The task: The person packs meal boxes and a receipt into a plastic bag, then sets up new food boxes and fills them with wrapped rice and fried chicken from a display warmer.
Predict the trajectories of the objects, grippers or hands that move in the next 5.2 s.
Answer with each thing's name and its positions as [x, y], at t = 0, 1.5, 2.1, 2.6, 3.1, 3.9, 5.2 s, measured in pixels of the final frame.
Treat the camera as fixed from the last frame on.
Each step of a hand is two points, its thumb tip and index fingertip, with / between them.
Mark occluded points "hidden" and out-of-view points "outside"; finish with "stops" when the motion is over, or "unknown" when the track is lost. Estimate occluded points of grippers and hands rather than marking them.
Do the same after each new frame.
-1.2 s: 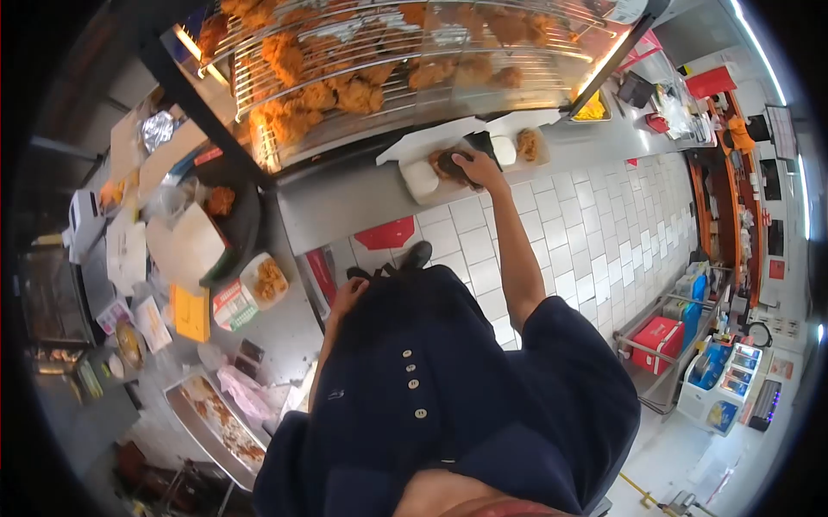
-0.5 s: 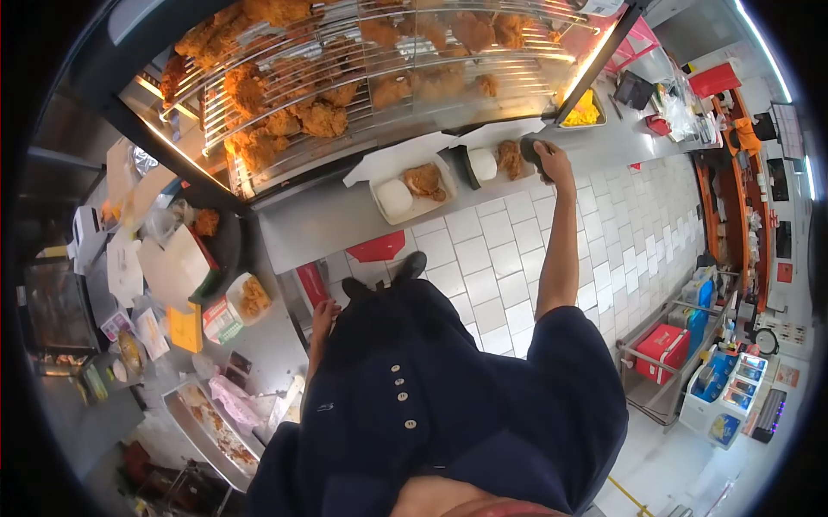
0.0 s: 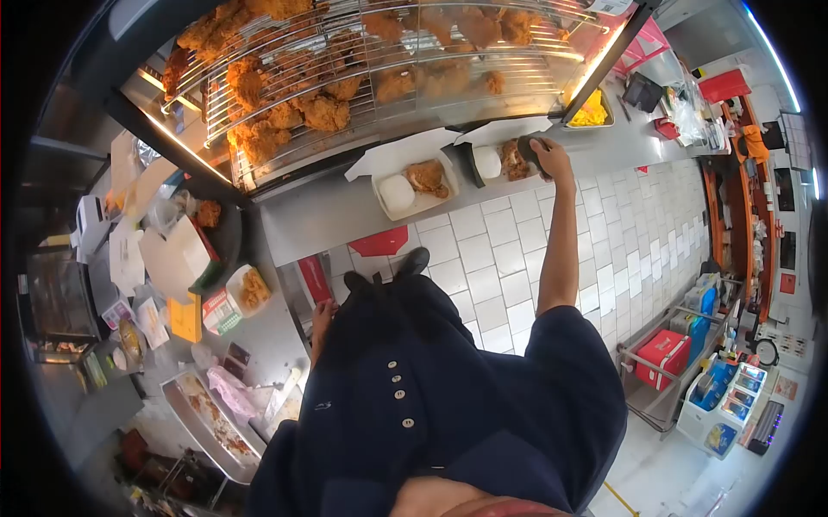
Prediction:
white meal box with rice and fried chicken: [413, 185] [413, 185] [413, 185] [413, 185] [413, 185] [413, 185] [533, 168]
white meal box with rice and chopped chicken: [502, 160] [502, 160] [502, 160] [502, 160] [502, 160] [502, 160] [583, 162]
small black bowl: [532, 150] [216, 248] hidden hidden hidden hidden hidden
white paper receipt: hidden outside outside outside outside hidden [618, 167]
sliding glass warmer door: [481, 65] [481, 65] [481, 65] [472, 41] [364, 41] [336, 45] [336, 45]
left hand: [332, 298]/[334, 301] [341, 303]/[357, 309] [352, 177]/[347, 173] [368, 71]/[365, 70] [353, 88]/[306, 101] [352, 191]/[351, 185] [526, 158]/[522, 153]
right hand: [529, 144]/[534, 139] [255, 268]/[241, 248] [491, 276]/[490, 274] [521, 218]/[514, 214] [585, 70]/[584, 62] outside [614, 168]/[606, 167]

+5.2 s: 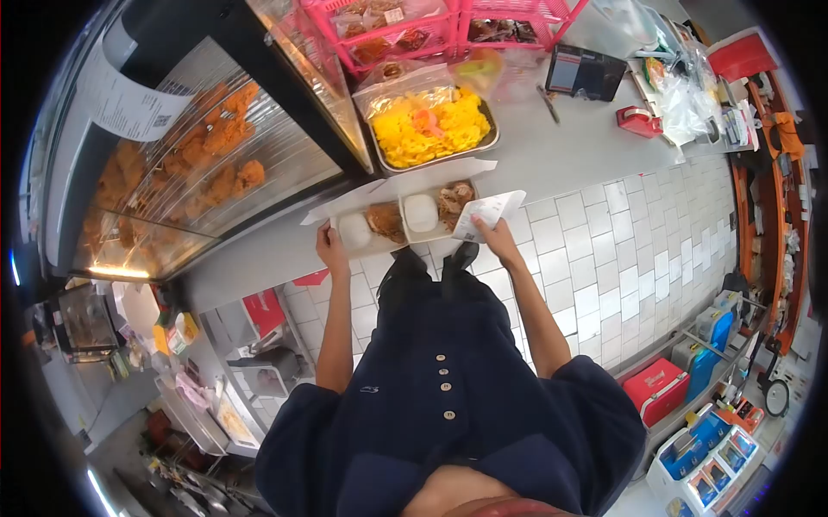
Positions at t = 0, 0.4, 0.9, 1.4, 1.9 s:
white meal box with rice and fried chicken: [370, 226] [407, 204] [409, 203] [406, 205] [420, 187]
white meal box with rice and chopped chicken: [437, 209] [481, 181] stops
white paper receipt: [488, 213] [576, 125] [522, 144] [526, 144] [544, 152]
left hand: [330, 230]/[331, 223] [365, 207]/[363, 199] [369, 204]/[366, 197] [371, 203]/[366, 196] [449, 140]/[443, 143]
right hand: [472, 219]/[472, 214] [569, 148]/[567, 139] [532, 160]/[545, 150] [531, 167]/[535, 150] [439, 117]/[448, 113]

